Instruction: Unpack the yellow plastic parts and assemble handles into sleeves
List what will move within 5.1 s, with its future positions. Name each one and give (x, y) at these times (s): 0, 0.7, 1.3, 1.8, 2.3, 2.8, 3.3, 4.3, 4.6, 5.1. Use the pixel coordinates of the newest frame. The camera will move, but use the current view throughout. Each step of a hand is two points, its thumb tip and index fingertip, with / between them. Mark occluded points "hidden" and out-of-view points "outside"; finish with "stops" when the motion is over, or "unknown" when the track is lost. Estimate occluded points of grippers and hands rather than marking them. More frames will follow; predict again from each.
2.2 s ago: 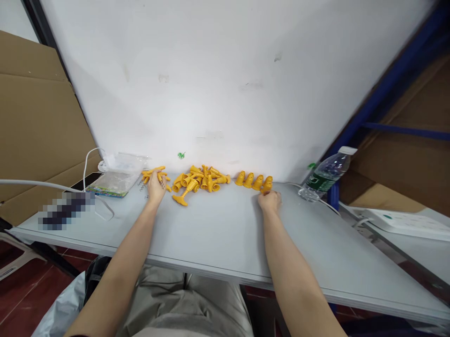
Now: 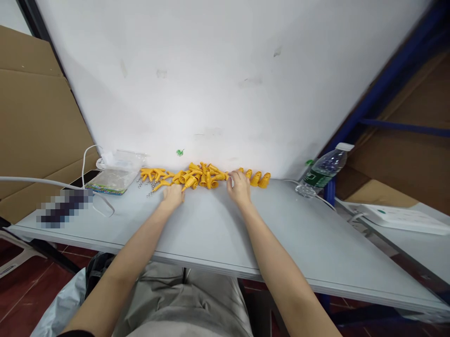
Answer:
yellow T-handle corkscrew: (179, 194) (186, 176) (189, 185) (191, 188) (186, 184) (172, 177) (166, 172) (156, 172) stops
yellow plastic sleeve: (189, 183) (197, 185) (201, 185) (204, 187) (227, 178) (243, 184) (239, 186) (238, 180) stops
left hand: (183, 192)/(183, 192) (189, 183)/(194, 181) (190, 187)/(191, 181) (196, 191)/(193, 188) (192, 186)/(185, 183) (179, 175)/(172, 172) (171, 169)/(170, 171) (165, 180)/(164, 170) (167, 180)/(165, 172) (186, 179)/(183, 175)
right hand: (230, 179)/(226, 174) (202, 186)/(197, 178) (203, 186)/(200, 185) (205, 187)/(202, 185) (222, 179)/(220, 179) (240, 187)/(240, 185) (237, 189)/(234, 187) stops

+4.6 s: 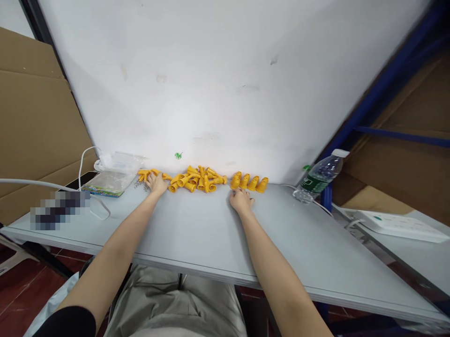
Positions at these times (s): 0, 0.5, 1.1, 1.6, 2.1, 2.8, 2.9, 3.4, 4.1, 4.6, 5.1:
yellow T-handle corkscrew: hidden (177, 182) (185, 183) (189, 179) (189, 187) (188, 188) (188, 189) (187, 190) (172, 182) (160, 176) (158, 170)
yellow plastic sleeve: hidden hidden (194, 185) (201, 183) (197, 188) (198, 187) (198, 188) (198, 189) (249, 187) (245, 188) (244, 187)
left hand: (165, 182)/(163, 175) (184, 182)/(181, 178) (193, 185)/(190, 182) (195, 188)/(196, 177) (190, 190)/(193, 183) (188, 191)/(191, 184) (188, 191)/(190, 184) (187, 192)/(190, 185) (174, 185)/(178, 181) (165, 179)/(164, 171) (157, 179)/(163, 174)
right hand: (233, 193)/(230, 189) (233, 192)/(230, 190) (205, 180)/(200, 187) (200, 186)/(200, 187) (200, 189)/(197, 187) (203, 188)/(199, 186) (204, 188)/(198, 187) (203, 190)/(199, 188) (245, 183)/(247, 183) (242, 192)/(240, 192) (230, 190)/(229, 190)

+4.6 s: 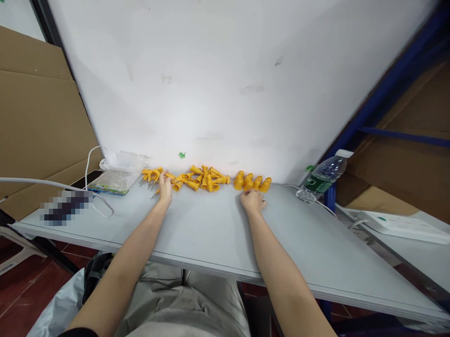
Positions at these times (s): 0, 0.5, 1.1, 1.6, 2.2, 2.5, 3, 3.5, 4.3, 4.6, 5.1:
yellow T-handle corkscrew: hidden hidden hidden hidden (174, 182) (184, 177) (188, 185) (189, 187) (189, 193) (192, 190) (173, 174)
yellow plastic sleeve: hidden hidden hidden hidden hidden (198, 181) (200, 187) (202, 187) (203, 188) (206, 189) (262, 186)
left hand: (169, 178)/(169, 170) (162, 178)/(167, 174) (166, 184)/(170, 185) (169, 189)/(174, 186) (177, 183)/(178, 177) (185, 182)/(183, 175) (187, 188)/(190, 181) (188, 189)/(190, 183) (195, 192)/(190, 194) (192, 194)/(194, 188) (179, 172)/(182, 176)
right hand: (245, 192)/(243, 192) (233, 189)/(232, 190) (221, 187)/(218, 189) (194, 189)/(191, 182) (196, 184)/(195, 180) (207, 184)/(201, 178) (203, 188)/(201, 187) (204, 189)/(200, 186) (207, 186)/(202, 186) (206, 189)/(201, 187) (257, 183)/(261, 183)

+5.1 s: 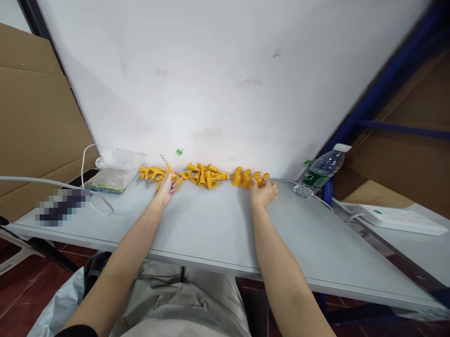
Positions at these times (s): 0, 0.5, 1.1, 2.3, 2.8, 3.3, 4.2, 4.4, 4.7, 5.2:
yellow T-handle corkscrew: (171, 171) (160, 170) (161, 174) (163, 178) (163, 178) (163, 178) hidden hidden hidden hidden
yellow T-handle corkscrew: hidden hidden hidden hidden hidden hidden (168, 174) (181, 176) (195, 187) (185, 178)
yellow plastic sleeve: hidden hidden hidden (177, 184) (177, 184) (177, 184) (173, 173) (187, 178) (203, 183) (200, 186)
left hand: (177, 170)/(180, 173) (170, 172)/(165, 166) (167, 179)/(163, 172) unknown
right hand: (256, 180)/(259, 179) (254, 190)/(256, 187) (255, 184)/(252, 185) (253, 186)/(251, 185) (254, 187)/(251, 185) (230, 177)/(227, 175) (212, 183)/(209, 181) (203, 180)/(199, 184) (207, 176)/(202, 179) (199, 188)/(196, 183)

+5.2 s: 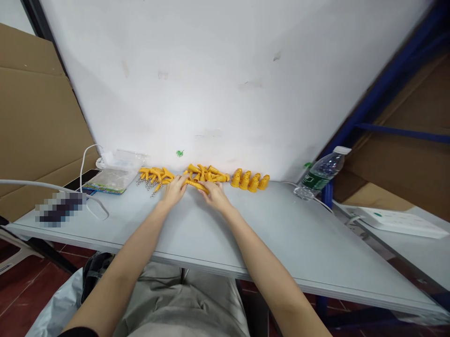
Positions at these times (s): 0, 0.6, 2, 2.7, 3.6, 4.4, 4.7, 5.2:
yellow T-handle corkscrew: (185, 179) (189, 187) (165, 170) (158, 172) (159, 173) hidden hidden hidden
yellow plastic sleeve: (200, 187) (201, 185) (264, 186) (261, 183) (263, 187) stops
yellow T-handle corkscrew: hidden hidden hidden hidden (188, 175) (199, 168) (203, 181) (188, 178)
yellow plastic sleeve: hidden hidden hidden hidden hidden (205, 178) (211, 187) (201, 188)
left hand: (185, 184)/(189, 177) (189, 190)/(189, 182) (174, 174)/(169, 167) (167, 177)/(165, 174) (191, 178)/(189, 173) (198, 178)/(202, 173) (205, 192)/(213, 182) (188, 184)/(195, 175)
right hand: (199, 189)/(196, 184) (205, 186)/(200, 185) (261, 191)/(261, 188) (252, 185)/(249, 182) (245, 183)/(241, 181) (207, 177)/(200, 184) (209, 176)/(206, 179) (197, 189)/(195, 187)

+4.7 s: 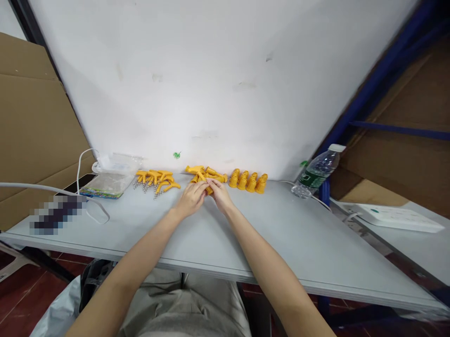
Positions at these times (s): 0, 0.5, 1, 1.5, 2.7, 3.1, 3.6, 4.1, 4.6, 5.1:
yellow T-handle corkscrew: (200, 183) (185, 180) (188, 187) (189, 186) (167, 178) stops
yellow plastic sleeve: (209, 188) (199, 190) (199, 187) (200, 187) (235, 185) stops
left hand: (203, 194)/(210, 184) (186, 186)/(192, 176) (190, 188)/(191, 185) (188, 189)/(193, 184) (174, 184)/(170, 173) (173, 184)/(170, 177) (171, 181)/(174, 178) (195, 183)/(197, 177) (208, 184)/(211, 180) (191, 182)/(194, 180)
right hand: (206, 178)/(204, 181) (194, 191)/(192, 188) (201, 185)/(198, 186) (203, 188)/(197, 185) (232, 186)/(232, 192) (229, 186)/(227, 191) (227, 185)/(224, 187) (224, 188)/(221, 186) (217, 191)/(213, 179) (206, 184)/(199, 176)

